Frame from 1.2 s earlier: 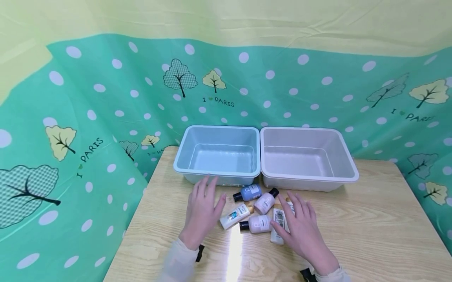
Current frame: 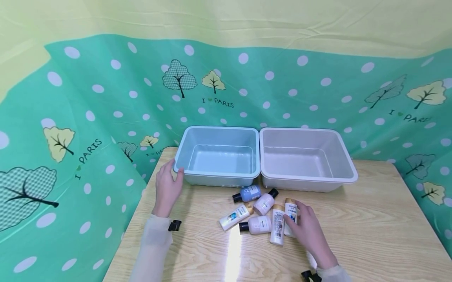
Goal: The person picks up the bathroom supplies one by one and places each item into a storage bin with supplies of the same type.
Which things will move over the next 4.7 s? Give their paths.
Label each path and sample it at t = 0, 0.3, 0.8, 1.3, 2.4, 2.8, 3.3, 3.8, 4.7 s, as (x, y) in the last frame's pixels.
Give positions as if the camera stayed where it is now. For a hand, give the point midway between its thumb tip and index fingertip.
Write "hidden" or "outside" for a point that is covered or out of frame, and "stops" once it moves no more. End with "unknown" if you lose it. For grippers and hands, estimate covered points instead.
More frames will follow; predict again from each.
white shampoo bottle with gold cap: (290, 215) (290, 215) (290, 215) (291, 215) (285, 214) (280, 210) (265, 176) (235, 133) (225, 157)
right hand: (289, 209) (290, 211) (290, 212) (292, 214) (283, 207) (279, 202) (264, 168) (232, 126) (219, 152)

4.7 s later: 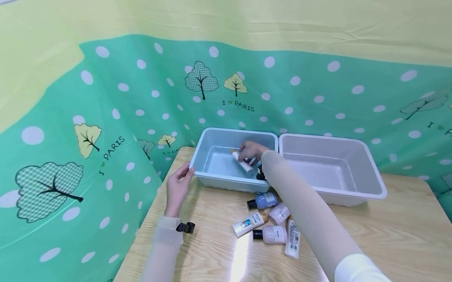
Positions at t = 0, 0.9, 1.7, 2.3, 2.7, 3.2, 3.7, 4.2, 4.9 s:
white shampoo bottle with gold cap: (242, 161) (233, 169) stops
right hand: (236, 155) (248, 145) (291, 210) (296, 225) (294, 225) (293, 224) (293, 225) (294, 226) (293, 221)

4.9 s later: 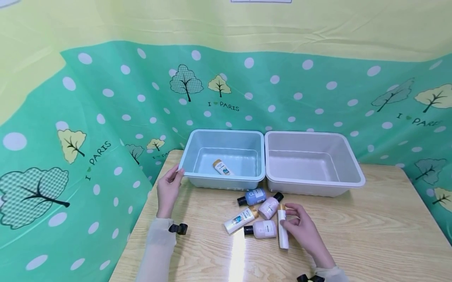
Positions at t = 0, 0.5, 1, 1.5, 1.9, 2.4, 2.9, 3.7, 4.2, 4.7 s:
white shampoo bottle with gold cap: (282, 227) (278, 221) (272, 201) (262, 173) (246, 145) (232, 140) (230, 156) (230, 166) stops
right hand: (282, 214) (278, 208) (273, 187) (262, 159) (245, 134) (229, 133) (225, 150) (224, 143) (231, 141) (250, 171)

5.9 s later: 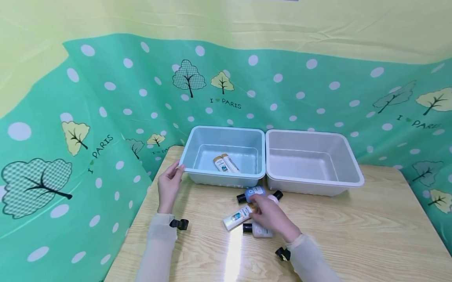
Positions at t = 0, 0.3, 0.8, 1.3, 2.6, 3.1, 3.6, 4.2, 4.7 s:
white shampoo bottle with gold cap: (239, 217) (240, 216) (239, 217) (238, 217) (236, 204) (233, 174) (224, 132) (225, 145) (228, 154)
right hand: (247, 209) (247, 212) (246, 213) (246, 214) (247, 198) (244, 166) (233, 124) (225, 136) (228, 143)

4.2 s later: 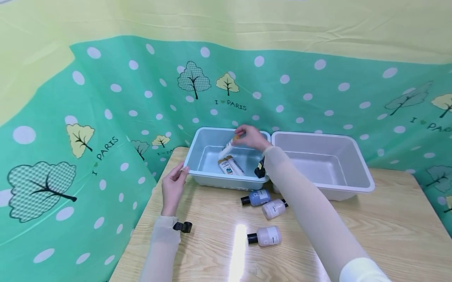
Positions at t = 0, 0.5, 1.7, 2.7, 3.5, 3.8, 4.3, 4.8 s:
white shampoo bottle with gold cap: (230, 146) (233, 156) (246, 160) stops
pink bottle with black cap: (266, 237) (266, 237) (266, 237) (266, 237) (266, 237) (266, 235) (267, 230) (277, 214)
right hand: (230, 138) (233, 145) (265, 176) (272, 231) (271, 234) (271, 231) (275, 226) (287, 213)

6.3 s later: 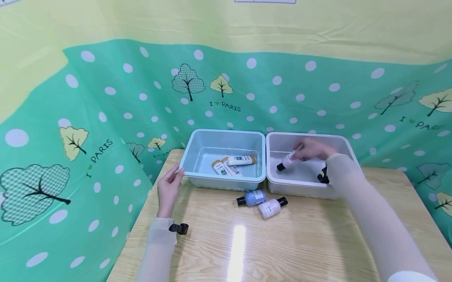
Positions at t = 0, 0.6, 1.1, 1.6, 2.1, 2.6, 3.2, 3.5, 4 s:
pink bottle with black cap: (289, 161) (305, 170) stops
right hand: (291, 154) (299, 149) (303, 148) (294, 194) (288, 205) (281, 204) (276, 208) stops

